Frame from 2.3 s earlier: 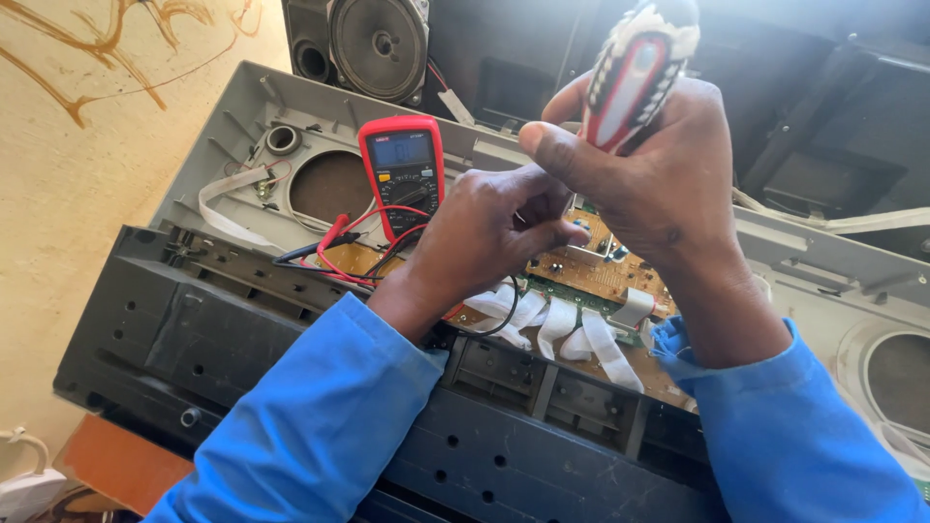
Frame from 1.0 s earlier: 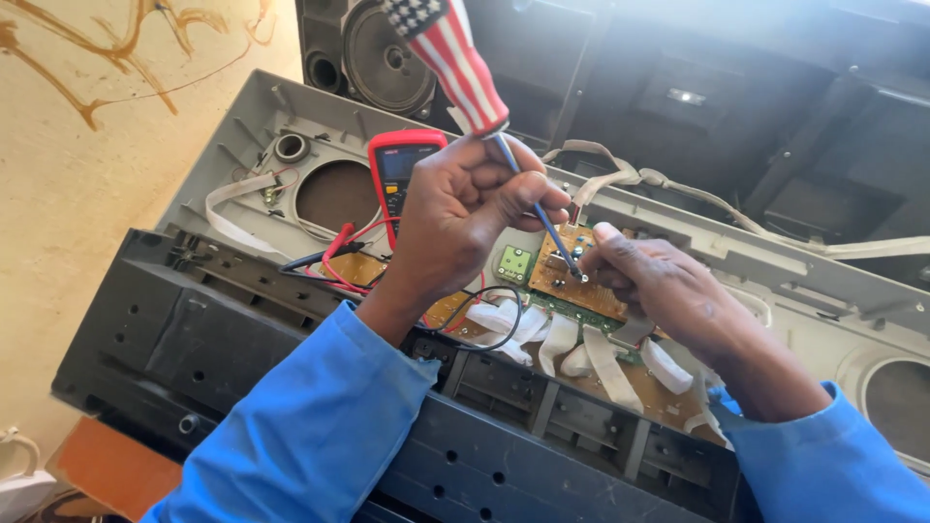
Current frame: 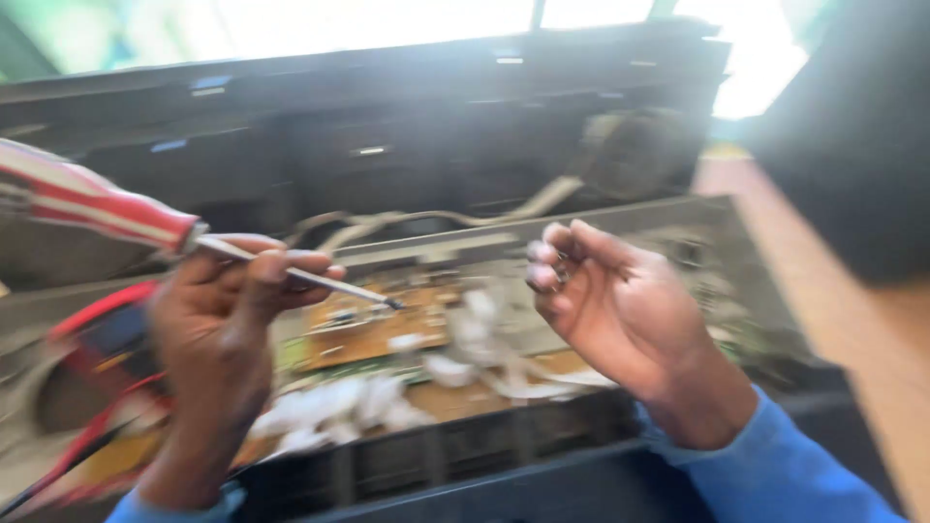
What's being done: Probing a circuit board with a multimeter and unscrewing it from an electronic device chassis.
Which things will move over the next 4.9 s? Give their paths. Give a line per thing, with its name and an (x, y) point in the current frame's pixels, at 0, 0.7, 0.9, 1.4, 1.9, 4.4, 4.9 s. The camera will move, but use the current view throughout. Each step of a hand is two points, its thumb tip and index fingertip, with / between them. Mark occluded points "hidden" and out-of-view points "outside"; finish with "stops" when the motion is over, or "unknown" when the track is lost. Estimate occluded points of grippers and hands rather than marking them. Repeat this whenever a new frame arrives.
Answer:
stars-and-stripes screwdriver: (182, 232) outside (907, 320) (914, 321) (920, 331) (543, 183) (448, 240)
left hand: (277, 261)/(275, 259) outside outside outside outside (312, 362)/(305, 295) (337, 333)/(297, 290)
right hand: (582, 232)/(556, 241) outside outside outside outside (552, 137)/(557, 146) (379, 158)/(388, 192)

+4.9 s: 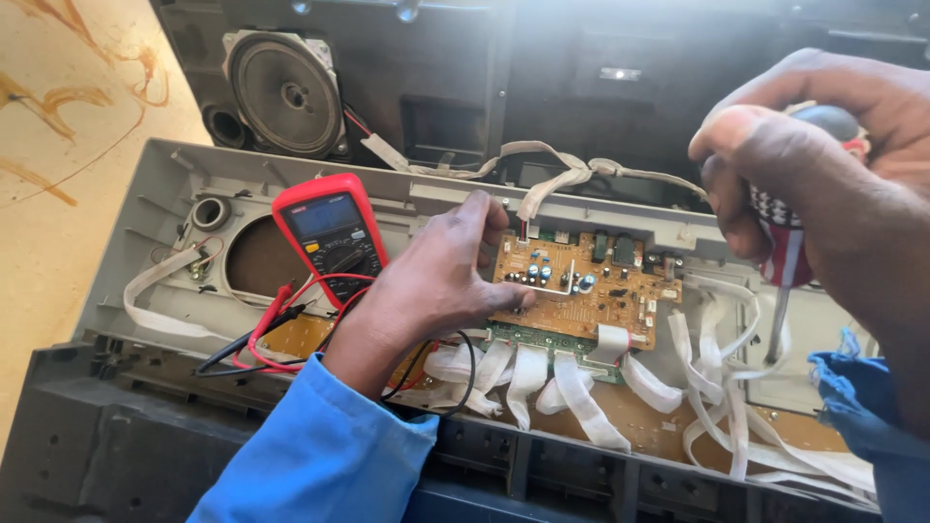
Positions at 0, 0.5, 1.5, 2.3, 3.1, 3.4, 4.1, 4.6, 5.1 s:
stars-and-stripes screwdriver: (786, 266) (553, 226) (519, 139) (900, 262) (754, 249) (741, 274) (725, 270) (702, 286) (715, 275)
white-sleeved cable with plug: (551, 185) (544, 173) (498, 156) (540, 155) stops
left hand: (530, 304)/(500, 240) (528, 303)/(499, 245) (528, 306)/(504, 253) (514, 327)/(501, 274) (507, 306)/(506, 255) (507, 306)/(501, 251) (638, 326)/(632, 271) (638, 329)/(618, 256) (614, 316)/(616, 272)
right hand: (727, 118)/(709, 169) (530, 233)/(501, 225) (504, 160)/(521, 165) (871, 50)/(873, 103) (689, 253)/(670, 247) (690, 280)/(686, 282) (671, 280)/(663, 274) (680, 294)/(660, 281) (678, 292)/(664, 288)

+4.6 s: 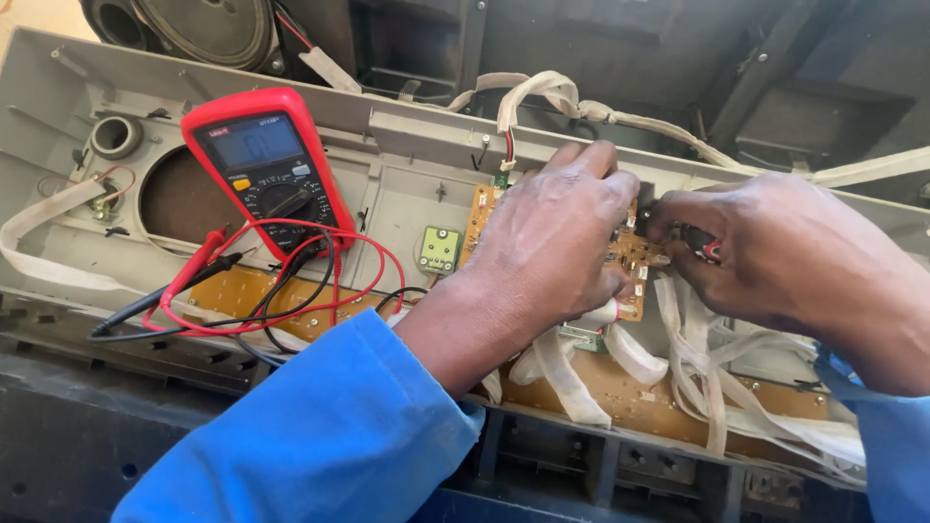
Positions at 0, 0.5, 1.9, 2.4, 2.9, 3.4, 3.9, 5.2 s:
stars-and-stripes screwdriver: (705, 245) (721, 234) hidden hidden hidden (881, 151) (904, 117) outside
left hand: (631, 291)/(616, 208) (606, 276)/(613, 227) (604, 285)/(674, 218) (611, 283)/(667, 234) (623, 301)/(676, 241) (611, 291)/(684, 202) (637, 261)/(681, 189) (903, 174)/(851, 164)

